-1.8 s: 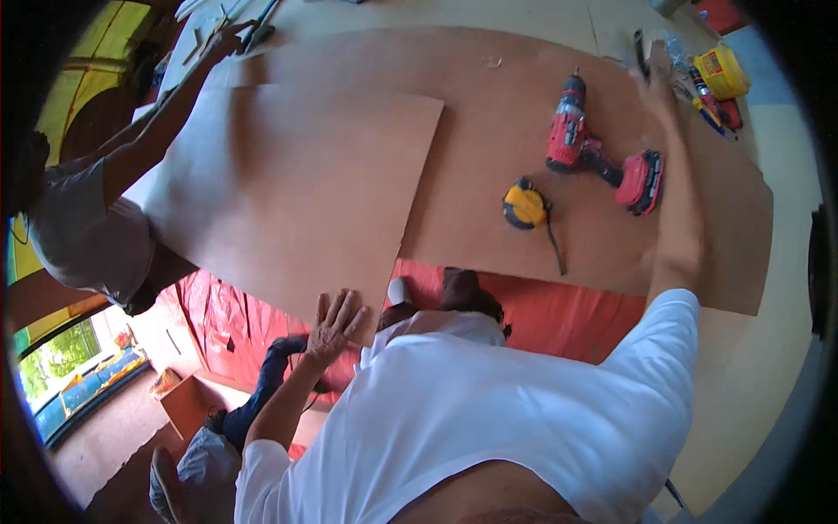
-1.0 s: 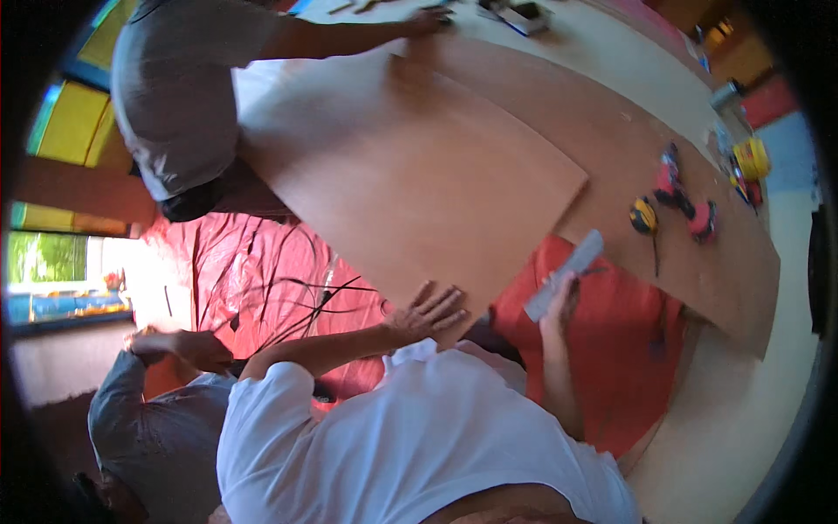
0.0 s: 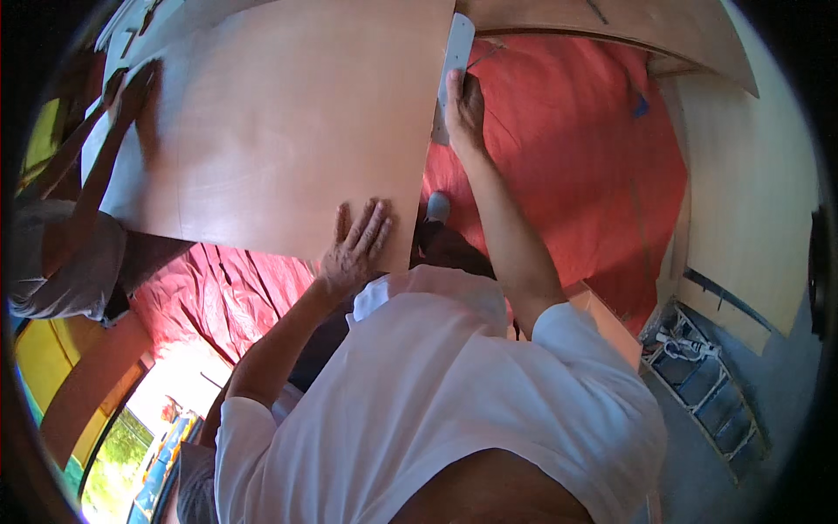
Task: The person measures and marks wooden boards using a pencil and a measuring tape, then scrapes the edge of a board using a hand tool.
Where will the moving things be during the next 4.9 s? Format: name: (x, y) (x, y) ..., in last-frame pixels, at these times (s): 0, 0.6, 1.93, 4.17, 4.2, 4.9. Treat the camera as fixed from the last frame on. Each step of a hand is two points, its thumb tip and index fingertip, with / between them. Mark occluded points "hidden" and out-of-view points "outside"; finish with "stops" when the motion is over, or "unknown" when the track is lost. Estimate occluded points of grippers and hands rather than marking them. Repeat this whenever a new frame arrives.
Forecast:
hand plane: (453, 76) (451, 50) (440, 155) (409, 253) (406, 250) (424, 171)
rectangular plywood board: (268, 131) (323, 171) stops
left hand: (375, 256)/(386, 221) (381, 130)/(382, 88) (412, 13)/outside (406, 5)/outside stops
right hand: (452, 72)/(446, 81) (452, 47)/(454, 51) (437, 163)/(439, 163) (411, 241)/(413, 239) (411, 238)/(414, 236) (419, 193)/(428, 184)

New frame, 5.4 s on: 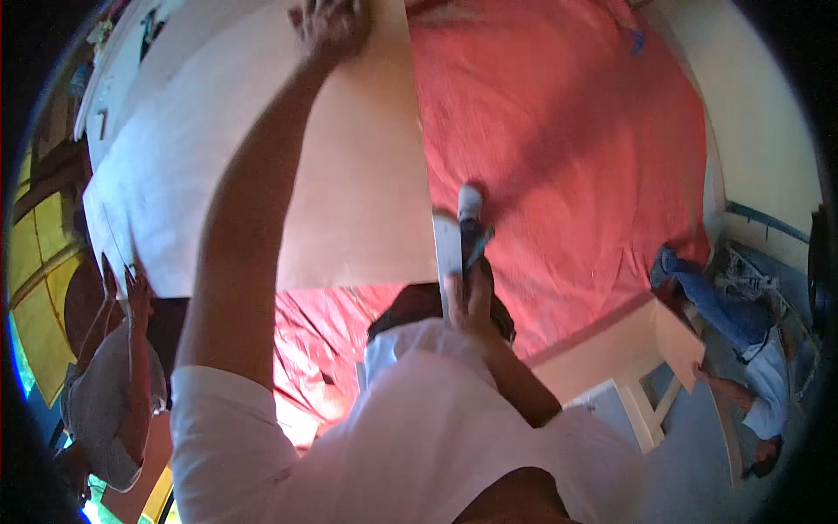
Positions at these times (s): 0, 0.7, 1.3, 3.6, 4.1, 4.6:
hand plane: (449, 262) (444, 70) (458, 97) (405, 336) (415, 310) (438, 313)
left hand: (367, 1)/outside (387, 23)/(373, 7) (399, 43)/(385, 15) unknown
right hand: (450, 261)/(461, 236) (442, 67)/(445, 73) (451, 88)/(458, 88) (411, 336)/(415, 333) (407, 321)/(415, 305) (441, 314)/(438, 307)

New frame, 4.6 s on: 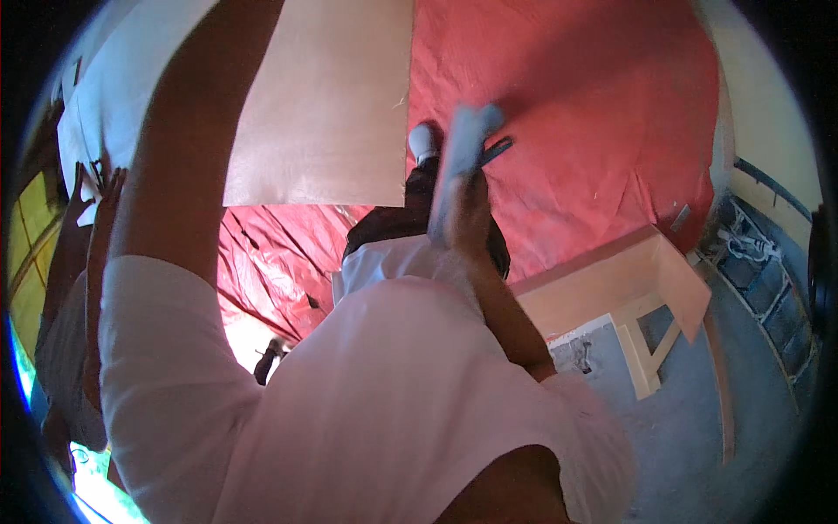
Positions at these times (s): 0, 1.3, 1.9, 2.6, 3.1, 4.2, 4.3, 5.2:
hand plane: (458, 173) outside (562, 11) outside outside outside outside outside
left hand: outside (641, 27)/(623, 19) (618, 78)/(590, 40) (554, 84)/(527, 49) (367, 141)/(319, 161) (423, 98)/(431, 92) (417, 96)/(422, 92) (395, 163)/(395, 162)
right hand: (463, 170)/(458, 168) outside (586, 23)/(560, 9) (552, 35)/(529, 29) outside outside outside outside

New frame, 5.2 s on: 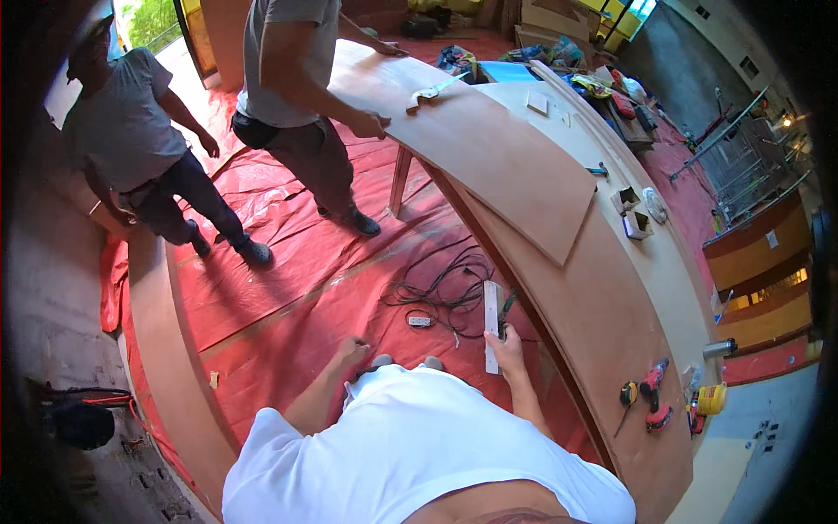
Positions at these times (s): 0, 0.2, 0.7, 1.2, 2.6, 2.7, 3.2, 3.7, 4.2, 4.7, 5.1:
hand plane: (492, 326) (487, 324) (492, 316) (488, 315) (477, 303) (458, 296) (428, 296) (427, 284) (391, 321) (404, 325) (406, 328)
left hand: (368, 346)/(366, 345) (371, 350)/(367, 349) (366, 364)/(362, 365) (353, 378)/(352, 378) (401, 318)/(400, 318) (416, 303)/(416, 302) (440, 293)/(448, 301) (440, 288)/(434, 277) (401, 336)/(391, 326) (405, 341)/(395, 335) (409, 342)/(395, 332)
right hand: (489, 333)/(494, 331) (486, 328)/(488, 328) (490, 318)/(489, 319) (488, 317)/(486, 320) (480, 309)/(475, 311) (466, 306)/(466, 299) (446, 319)/(448, 292) (457, 306)/(463, 284) (539, 284)/(545, 275) (553, 307)/(567, 297) (555, 306)/(568, 297)

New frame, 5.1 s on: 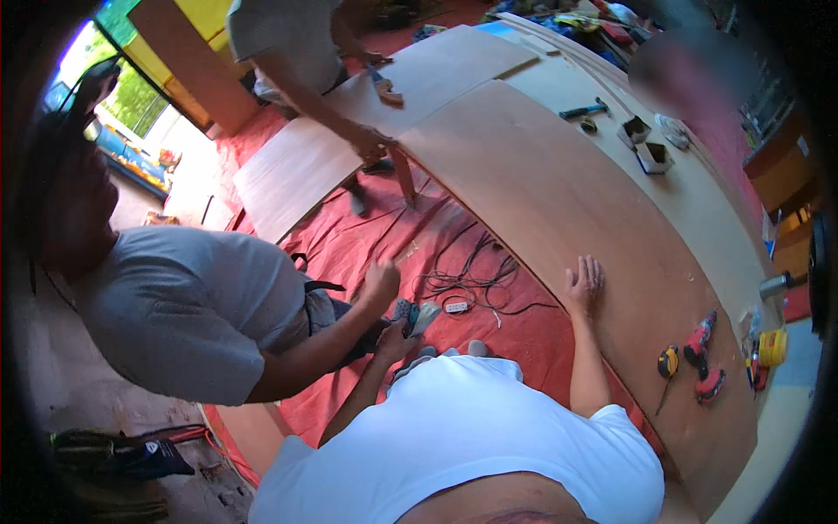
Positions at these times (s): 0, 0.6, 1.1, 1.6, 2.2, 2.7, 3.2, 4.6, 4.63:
hand plane: (418, 324) (425, 324) (427, 323) (425, 322) (424, 324) (434, 320) (427, 319) (369, 449) (370, 450)
left hand: (422, 337)/(409, 330) (426, 342)/(414, 331) (427, 341)/(416, 327) (426, 342)/(416, 330) (425, 341)/(415, 331) (435, 340)/(423, 330) (432, 338)/(418, 329) (382, 452)/(375, 455) (381, 454)/(374, 456)
right hand: (571, 272)/(584, 258) (574, 271)/(587, 258) (574, 270)/(587, 257) (558, 277)/(575, 261) (566, 295)/(582, 273) (584, 296)/(596, 281) (585, 285)/(596, 276) (154, 369)/(131, 352) (152, 364)/(130, 348)

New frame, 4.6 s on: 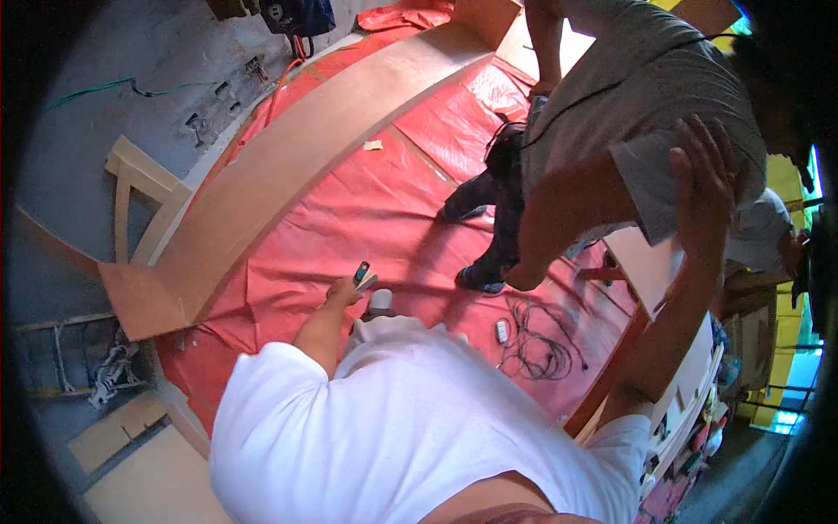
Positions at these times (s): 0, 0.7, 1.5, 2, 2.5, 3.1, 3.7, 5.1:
hand plane: (363, 280) (305, 295) (448, 83) (518, 97) (582, 116) (581, 167) (574, 192) (545, 221)
left hand: (363, 296)/(352, 285) (313, 297)/(304, 293) (457, 87)/(454, 86) (522, 100)/(521, 101) (578, 120)/(577, 126) (620, 182)/(617, 192) (570, 248)/(567, 259) (561, 245)/(560, 257)
right hand: (694, 175)/(710, 152) (760, 238)/(775, 238) (515, 355)/(517, 366) (464, 144)/(476, 158) (565, 112)/(587, 123) (588, 172)/(583, 173) (576, 192)/(568, 198) (548, 224)/(540, 228)

